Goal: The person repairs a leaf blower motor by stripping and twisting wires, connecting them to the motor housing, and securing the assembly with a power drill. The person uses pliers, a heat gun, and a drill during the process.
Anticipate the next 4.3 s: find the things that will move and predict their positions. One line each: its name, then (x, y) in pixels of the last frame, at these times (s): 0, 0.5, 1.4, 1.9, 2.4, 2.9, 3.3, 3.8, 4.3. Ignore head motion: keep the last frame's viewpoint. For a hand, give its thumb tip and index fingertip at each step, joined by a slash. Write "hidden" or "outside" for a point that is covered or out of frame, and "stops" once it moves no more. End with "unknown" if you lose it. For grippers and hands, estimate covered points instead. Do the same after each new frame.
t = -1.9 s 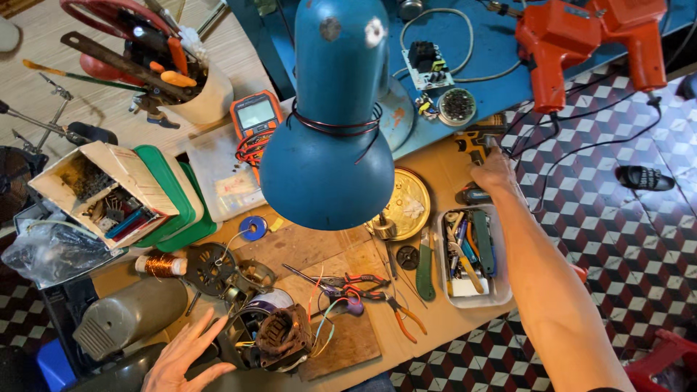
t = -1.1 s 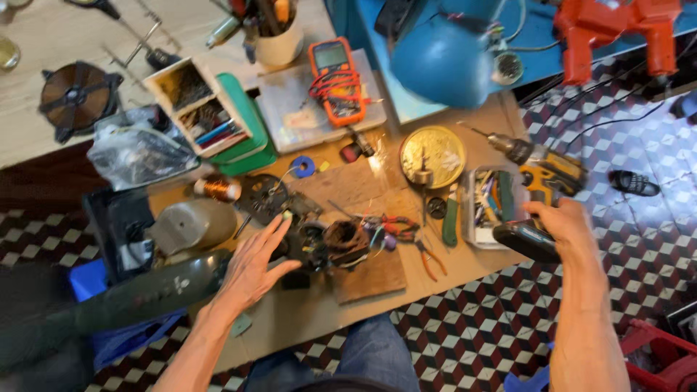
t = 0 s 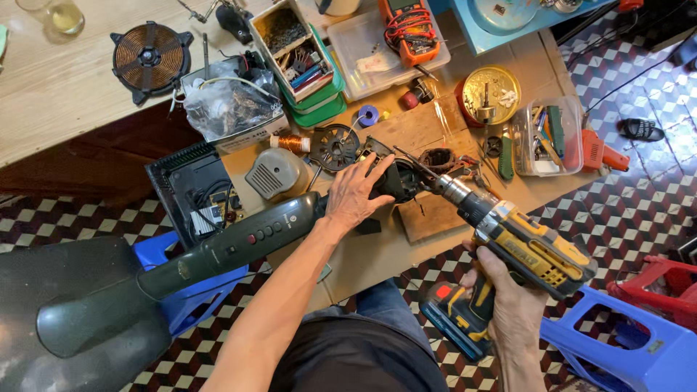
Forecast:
yellow and black cordless drill: (506, 261) (471, 267) (456, 245) (459, 242) (449, 241) (445, 251) (452, 253) (512, 301) (475, 273)
right hand: (484, 254)/(491, 237) (445, 273)/(462, 251) (439, 260)/(456, 234) (437, 258)/(457, 237) (428, 257)/(436, 242) (431, 274)/(443, 263) (429, 272)/(442, 260) (481, 294)/(487, 281) (445, 277)/(453, 262)

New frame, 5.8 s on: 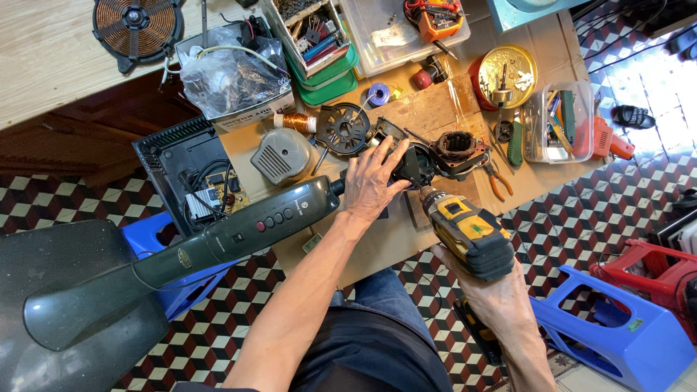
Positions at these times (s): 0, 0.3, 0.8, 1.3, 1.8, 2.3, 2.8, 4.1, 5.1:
yellow and black cordless drill: (470, 242) (476, 246) (558, 316) (677, 223) (549, 78) (552, 46) stops
dark green pedestal fan body: (223, 241) (221, 243) (215, 260) (226, 242) (243, 263) (282, 180) (269, 209) (265, 240) (255, 249)
left hand: (407, 189)/(406, 141) (407, 188)/(405, 141) (336, 206)/(297, 155) (343, 205)/(329, 165) (376, 226)/(338, 194) (410, 175)/(374, 139) (404, 176)/(382, 183) (425, 161)/(393, 173) (427, 162)/(389, 175)
right hand: (437, 257)/(449, 237) (444, 260)/(464, 245) (531, 305)/(546, 283) (663, 199)/(656, 197) (537, 72)/(533, 79) (530, 26)/(519, 34) (523, 118)/(511, 86) (480, 176)/(448, 139) (472, 180)/(435, 160)

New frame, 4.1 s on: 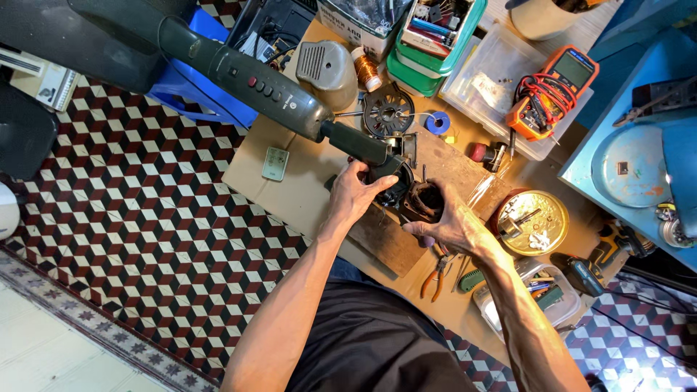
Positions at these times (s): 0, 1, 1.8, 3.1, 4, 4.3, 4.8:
dark green pedestal fan body: (229, 69) (221, 71) (225, 69) (243, 72) (231, 63) (231, 66) (223, 60)
left hand: (395, 180)/(371, 169) (397, 187)/(368, 168) (394, 187)/(369, 173) (378, 211)/(372, 220) (394, 197)/(372, 144) (392, 200)/(379, 150) (391, 196)/(371, 146)
right hand: (408, 227)/(426, 185) (403, 228)/(405, 194) (412, 229)/(425, 184) (439, 187)/(430, 190) (394, 226)/(411, 167) (402, 226)/(413, 178) (403, 220)/(414, 174)

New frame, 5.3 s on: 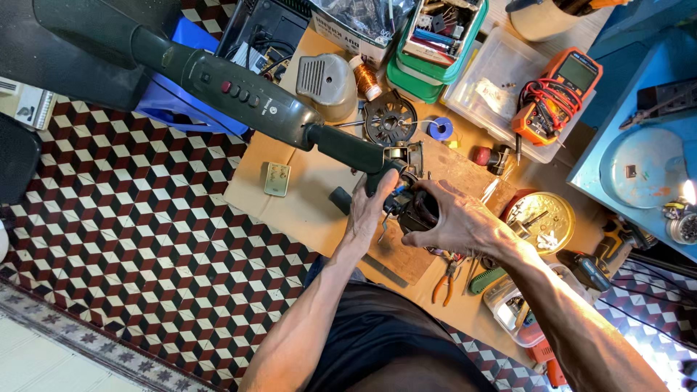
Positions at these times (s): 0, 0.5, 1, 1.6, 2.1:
dark green pedestal fan body: (198, 73) (195, 76) (197, 76) (198, 80) (212, 80)
brown motor stator with windings: (423, 211) (417, 216) (419, 219) (437, 233) (486, 250)
left hand: (390, 173)/(387, 170) (379, 165)/(391, 172) (379, 167)/(389, 173) (379, 163)/(387, 173) (390, 168)/(379, 184)
right hand: (404, 239)/(416, 190) (405, 247)/(418, 185) (406, 247)/(408, 207) (427, 262)/(435, 205) (480, 259)/(480, 223)

